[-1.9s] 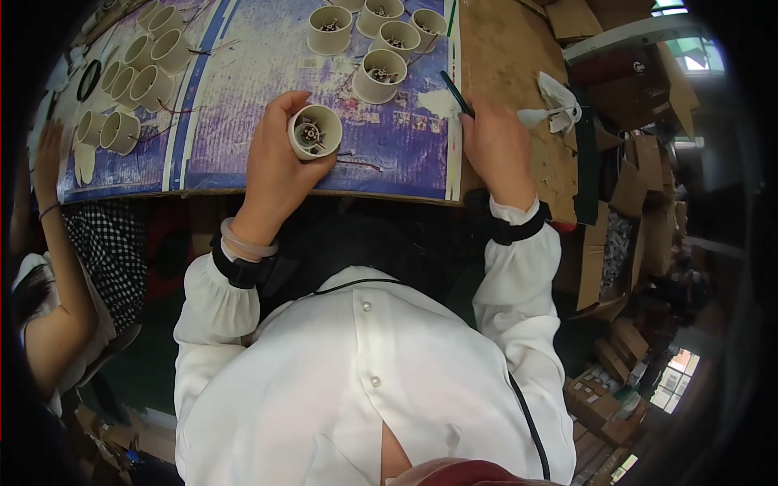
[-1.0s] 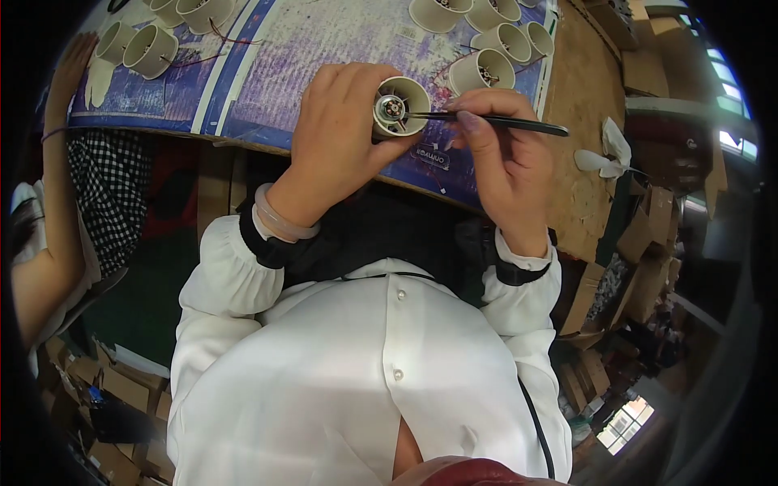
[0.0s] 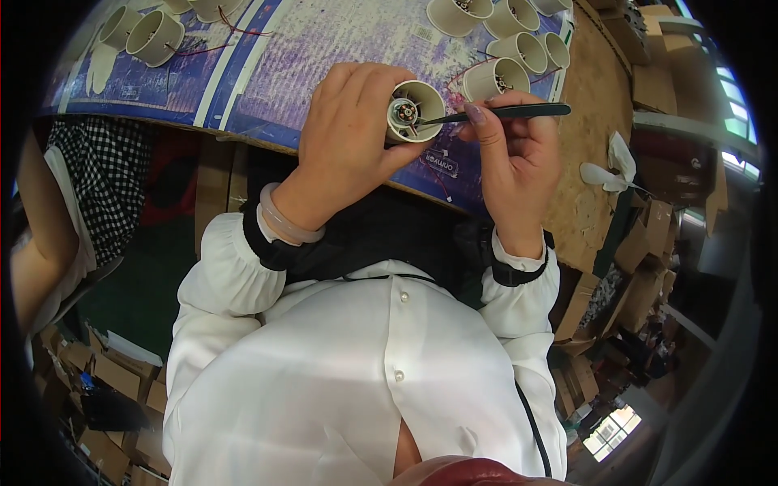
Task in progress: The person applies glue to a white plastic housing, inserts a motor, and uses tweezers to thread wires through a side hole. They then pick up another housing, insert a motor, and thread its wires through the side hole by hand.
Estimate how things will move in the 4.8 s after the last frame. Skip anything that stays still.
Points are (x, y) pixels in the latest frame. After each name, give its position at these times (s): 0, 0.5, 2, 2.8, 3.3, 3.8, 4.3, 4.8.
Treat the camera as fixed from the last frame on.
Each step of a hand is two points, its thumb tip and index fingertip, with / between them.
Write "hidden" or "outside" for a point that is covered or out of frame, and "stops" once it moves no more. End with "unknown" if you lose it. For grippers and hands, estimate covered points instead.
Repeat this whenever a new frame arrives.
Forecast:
white plastic housing with motor and wires: (415, 112) (412, 111) (413, 113) (413, 112) (413, 112) (412, 112) (411, 110) (354, 64)
black tweezers: (498, 113) (495, 111) (492, 117) (493, 127) (493, 129) (490, 131) (500, 126) (510, 96)
right hand: (470, 112)/(486, 98) (469, 110)/(483, 98) (465, 113)/(483, 101) (465, 123)/(481, 111) (464, 125)/(480, 114) (458, 125)/(471, 115) (474, 119)/(489, 110) (516, 105)/(514, 103)

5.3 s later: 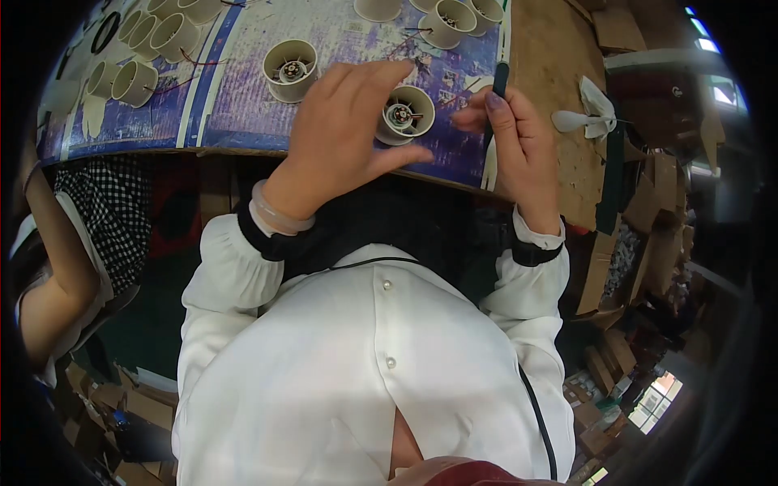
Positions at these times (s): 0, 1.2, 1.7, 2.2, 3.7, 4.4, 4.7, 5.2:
white plastic housing with motor and wires: (405, 114) (377, 96) (381, 101) (389, 121) (345, 87) (353, 87) (350, 91) (370, 118)
black tweezers: (497, 95) (471, 116) (470, 128) (465, 123) (446, 157) (442, 144) (438, 144) (516, 116)
left hand: (419, 156)/(410, 70) (374, 89)/(388, 80) (395, 133)/(387, 71) (401, 166)/(396, 84) (373, 98)/(357, 50) (384, 105)/(364, 54) (385, 107)/(363, 60) (387, 142)/(369, 83)
right hand: (489, 98)/(466, 104) (433, 110)/(437, 110) (434, 126)/(437, 119) (427, 128)/(427, 116) (414, 147)/(418, 128) (400, 133)/(406, 119) (399, 134)/(403, 132) (501, 102)/(481, 88)

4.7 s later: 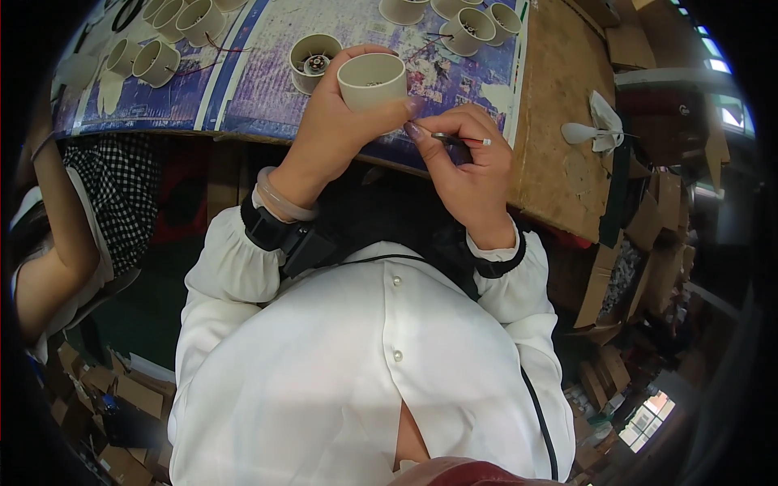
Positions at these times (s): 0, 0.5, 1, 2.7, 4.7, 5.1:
white plastic housing with motor and wires: (373, 87) (389, 115) (396, 117) (391, 111) stops
black tweezers: (455, 145) (530, 123) (506, 131) (461, 120) (460, 119) (449, 129)
left hand: (407, 104)/(388, 58) (404, 140)/(391, 81) (395, 135)/(398, 88) (393, 132)/(389, 86) stops
right hand: (418, 132)/(422, 131) (516, 109)/(498, 94) (490, 126)/(492, 109) (433, 122)/(441, 110) (432, 118)/(440, 109) (423, 123)/(429, 114)

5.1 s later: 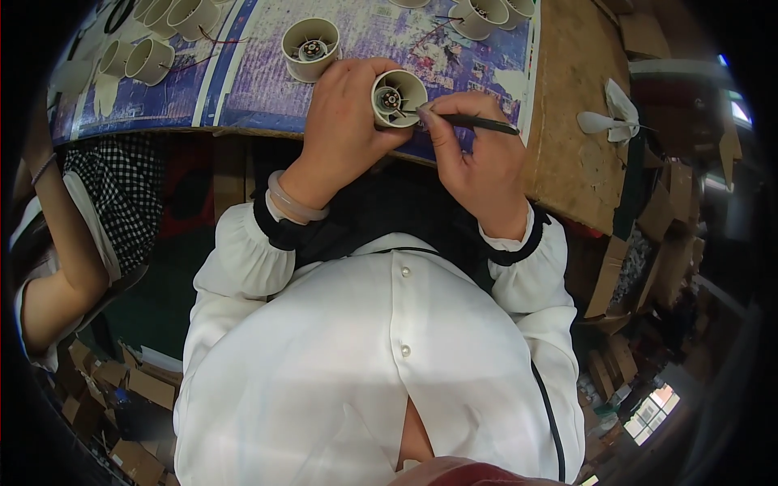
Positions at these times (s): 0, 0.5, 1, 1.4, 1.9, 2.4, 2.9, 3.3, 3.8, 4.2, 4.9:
white plastic housing with motor and wires: (399, 98) (380, 109) (357, 123) (359, 97) (368, 69) (360, 59) (368, 66) stops
white plastic housing with motor and wires: (410, 2) (410, 2) (410, 2) (411, 5) (412, 8) (468, 134) (451, 127) (440, 108) (439, 92) (457, 92) (433, 115)
black tweezers: (462, 119) (464, 112) (526, 89) outside outside (478, 129) (506, 121) (550, 130) (523, 114) (534, 114) (521, 174)
right hand: (434, 113)/(440, 103) (434, 112)/(440, 102) (503, 81)/(510, 69) outside (440, 14)/(441, 0) (469, 134)/(475, 120) (497, 127)/(494, 110) (522, 132)/(523, 115) (496, 118)/(500, 102) (513, 121)/(511, 103) (493, 156)/(501, 145)

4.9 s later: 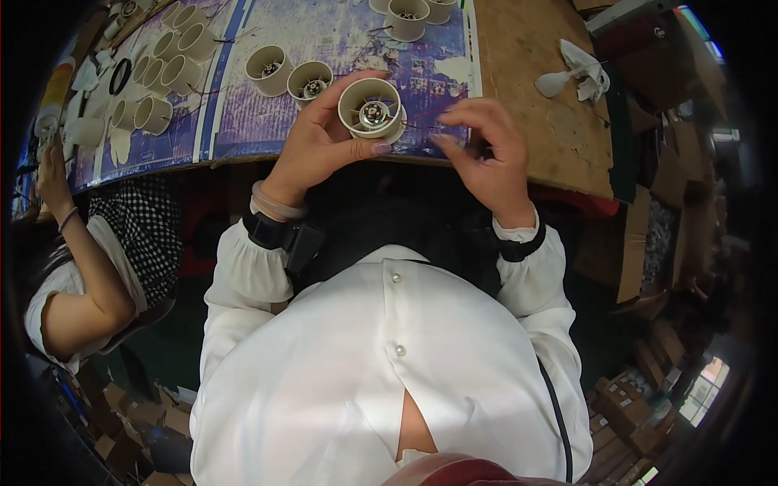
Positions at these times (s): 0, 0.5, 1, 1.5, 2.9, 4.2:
black tweezers: (475, 145) (445, 152) (425, 156) (421, 180) (440, 100) (442, 96)
left hand: (386, 150)/(379, 74) (390, 152)/(382, 75) (392, 126)/(384, 81) (399, 134)/(375, 86) (383, 137)/(378, 93) unknown
right hand: (445, 136)/(445, 122) (424, 130)/(424, 126) (415, 133)/(413, 126) (421, 159)/(419, 147) (412, 113)/(416, 103) (415, 104)/(420, 99)

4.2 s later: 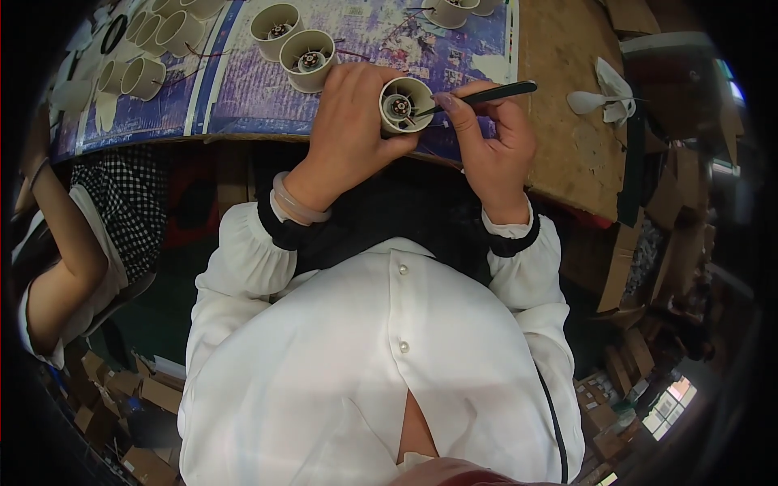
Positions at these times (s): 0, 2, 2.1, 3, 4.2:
black tweezers: (478, 97) (476, 101) (474, 102) (536, 95) (483, 79)
right hand: (447, 100)/(453, 95) (445, 106)/(451, 99) (444, 105)/(451, 98) (486, 87)/(494, 81) (563, 93)/(561, 89)

